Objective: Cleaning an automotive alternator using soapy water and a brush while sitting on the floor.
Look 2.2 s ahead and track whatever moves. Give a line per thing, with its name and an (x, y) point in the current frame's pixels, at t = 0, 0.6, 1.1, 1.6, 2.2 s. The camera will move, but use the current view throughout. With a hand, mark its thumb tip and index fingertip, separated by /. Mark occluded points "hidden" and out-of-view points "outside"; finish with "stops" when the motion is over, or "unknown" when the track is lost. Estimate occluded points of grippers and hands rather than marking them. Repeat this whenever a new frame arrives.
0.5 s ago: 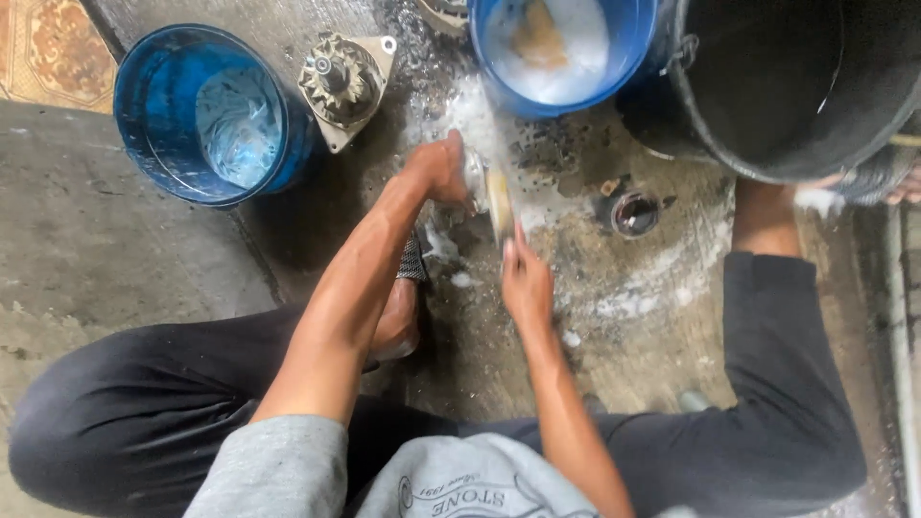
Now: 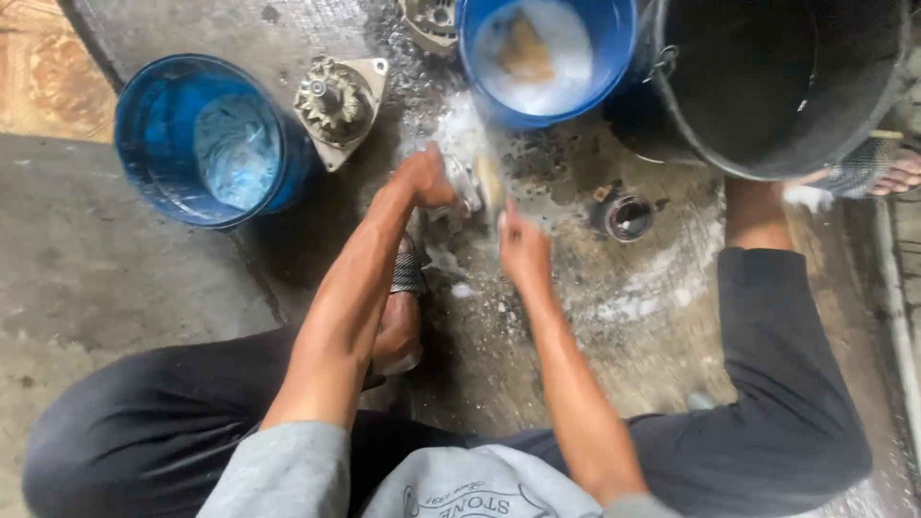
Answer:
wooden scrub brush: (491, 190) (487, 186) (470, 149) (469, 185) (473, 182)
soapy silver alternator housing piece: (460, 183) (468, 188) (469, 193) (455, 203) (460, 200)
left hand: (468, 207)/(440, 155) (466, 204)/(446, 166) (463, 221)/(447, 159) (458, 234)/(439, 165) (452, 227)/(443, 164)
right hand: (508, 221)/(508, 208) (502, 219)/(503, 199) (492, 184)/(494, 167) (490, 215)/(491, 195) (500, 221)/(498, 199)

